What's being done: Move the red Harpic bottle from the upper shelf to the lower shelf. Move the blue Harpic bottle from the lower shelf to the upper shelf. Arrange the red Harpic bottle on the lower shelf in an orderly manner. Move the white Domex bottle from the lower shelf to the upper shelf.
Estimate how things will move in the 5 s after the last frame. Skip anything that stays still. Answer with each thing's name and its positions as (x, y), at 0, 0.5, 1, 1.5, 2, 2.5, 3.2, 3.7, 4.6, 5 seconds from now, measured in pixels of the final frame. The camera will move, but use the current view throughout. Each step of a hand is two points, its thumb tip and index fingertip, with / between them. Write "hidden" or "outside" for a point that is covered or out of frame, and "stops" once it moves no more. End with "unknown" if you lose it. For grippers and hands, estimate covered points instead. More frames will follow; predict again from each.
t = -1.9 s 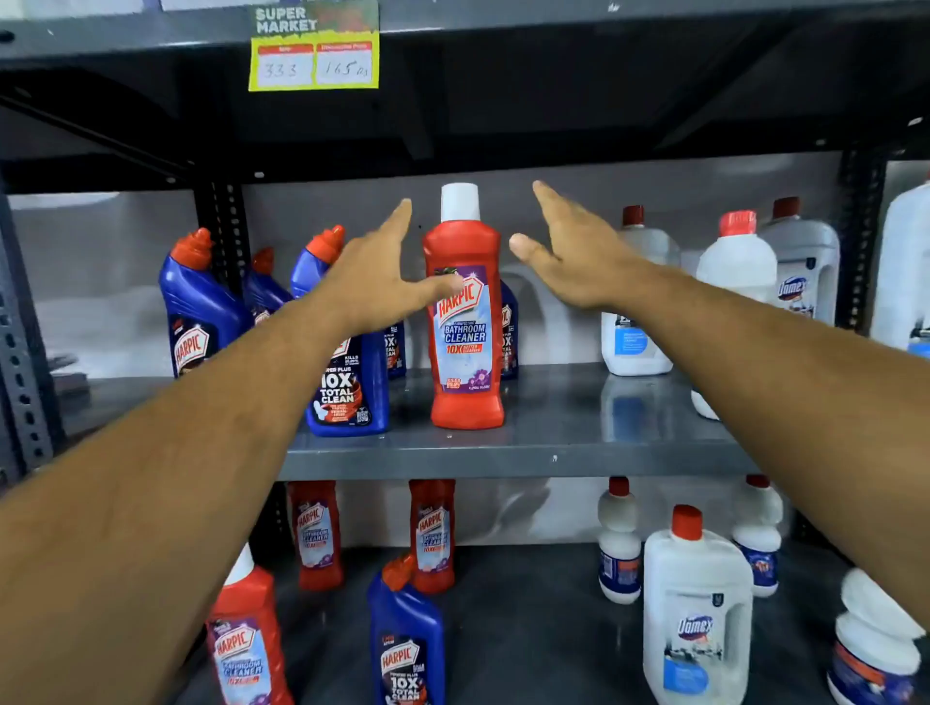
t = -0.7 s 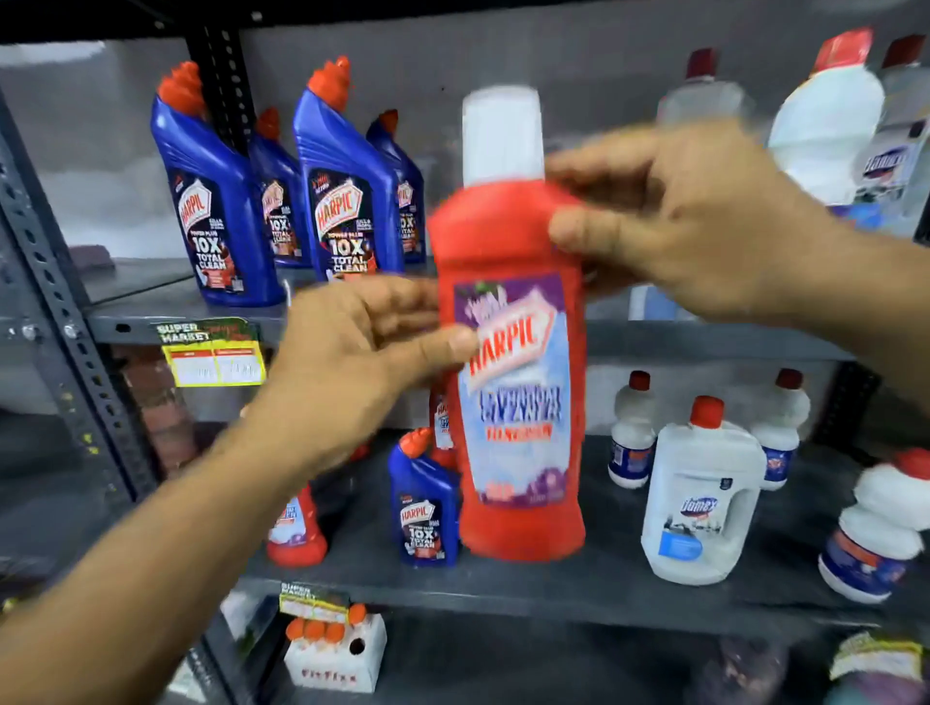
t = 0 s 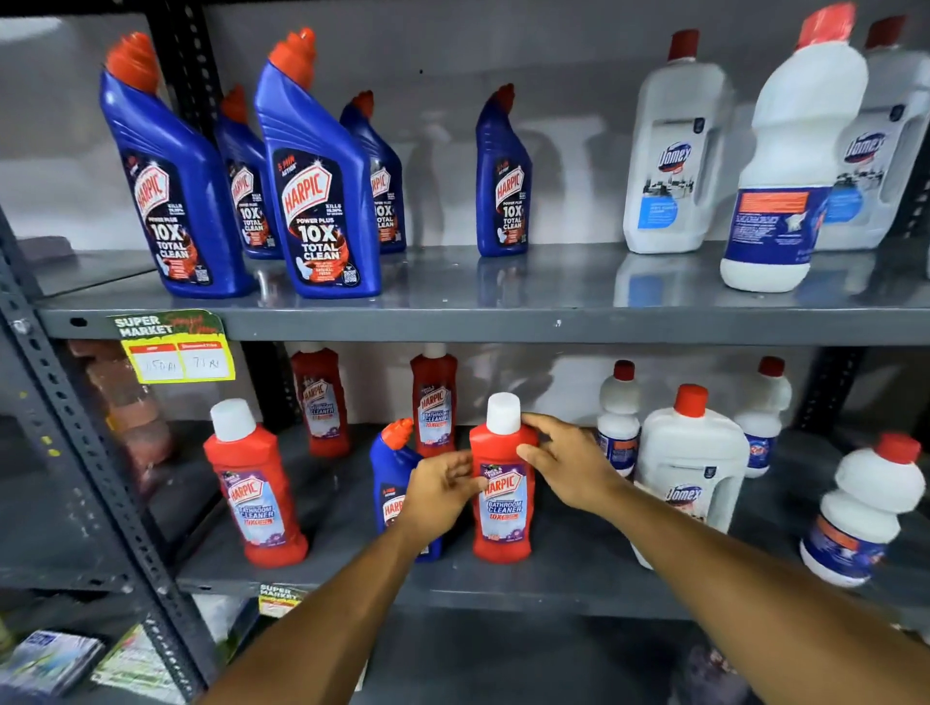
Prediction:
red Harpic bottle with white cap: (503, 481) (494, 481) (494, 481) (494, 481) (494, 481) (494, 481) (500, 478) (409, 477) (453, 466) (453, 466)
blue Harpic bottle with orange cap: (395, 490) (395, 490) (392, 500) (386, 453) (487, 149) (483, 178) stops
left hand: (482, 486)/(494, 458) (359, 599)/(360, 576) (384, 540)/(387, 516) (383, 501)/(394, 463) (453, 221)/(460, 201) (449, 237)/(446, 225) (487, 509)/(477, 476) (405, 506)/(411, 482) (648, 512)/(642, 476) (661, 518)/(649, 493)
right hand: (520, 449)/(515, 417) (442, 420)/(423, 389) (394, 438)/(393, 430) (389, 356)/(373, 326) outside (482, 37)/(479, 21) (494, 424)/(483, 384) (405, 427)/(400, 391) (696, 434)/(700, 403) (701, 446)/(692, 410)

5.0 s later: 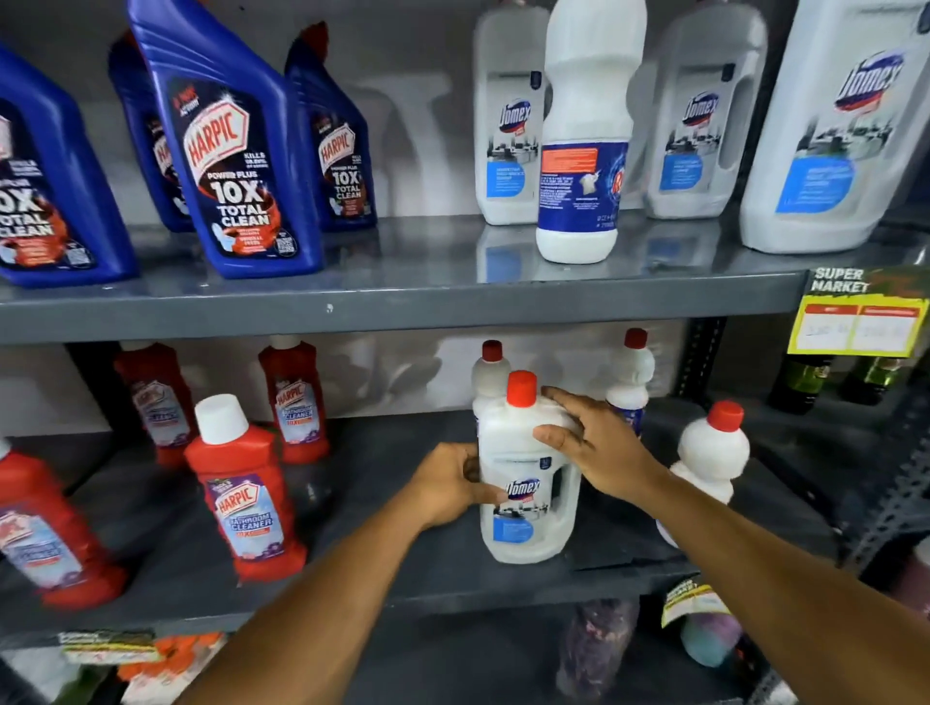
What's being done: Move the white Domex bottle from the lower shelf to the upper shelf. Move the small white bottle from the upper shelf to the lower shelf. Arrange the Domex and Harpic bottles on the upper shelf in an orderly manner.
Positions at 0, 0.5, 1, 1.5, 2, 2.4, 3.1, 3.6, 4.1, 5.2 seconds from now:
large white Domex bottle: (527, 471) (459, 349) (427, 66) (436, 49) (464, 59) stops
small white bottle with red cap and blue label: (587, 124) (587, 124) (587, 124) (589, 111) (604, 103) (649, 119) (526, 494) (527, 488) stops
left hand: (501, 508)/(496, 480) (401, 425)/(431, 366) (376, 66)/(392, 45) (419, 82)/(389, 23) (610, 228)/(564, 177) (630, 338)/(599, 251) (516, 561)/(510, 511) (516, 545)/(507, 501) (451, 335)/(431, 267) (336, 190)/(316, 62)
right hand: (530, 430)/(534, 390) (509, 207)/(488, 132) outside outside outside outside/(647, 14) (522, 436)/(524, 425) (511, 432)/(521, 407) (511, 269)/(513, 257) (566, 84)/(596, 5)

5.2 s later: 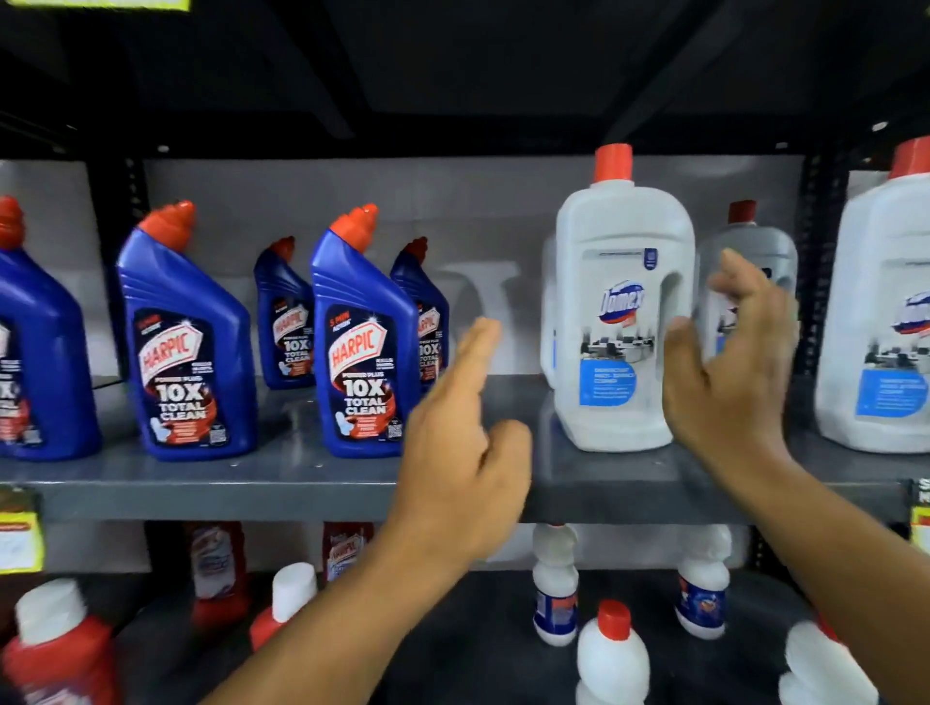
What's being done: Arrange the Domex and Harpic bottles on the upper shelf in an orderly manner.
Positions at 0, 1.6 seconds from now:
left hand: (477, 417)/(467, 317) (201, 704)/(201, 603)
right hand: (660, 325)/(681, 272) (308, 640)/(295, 558)

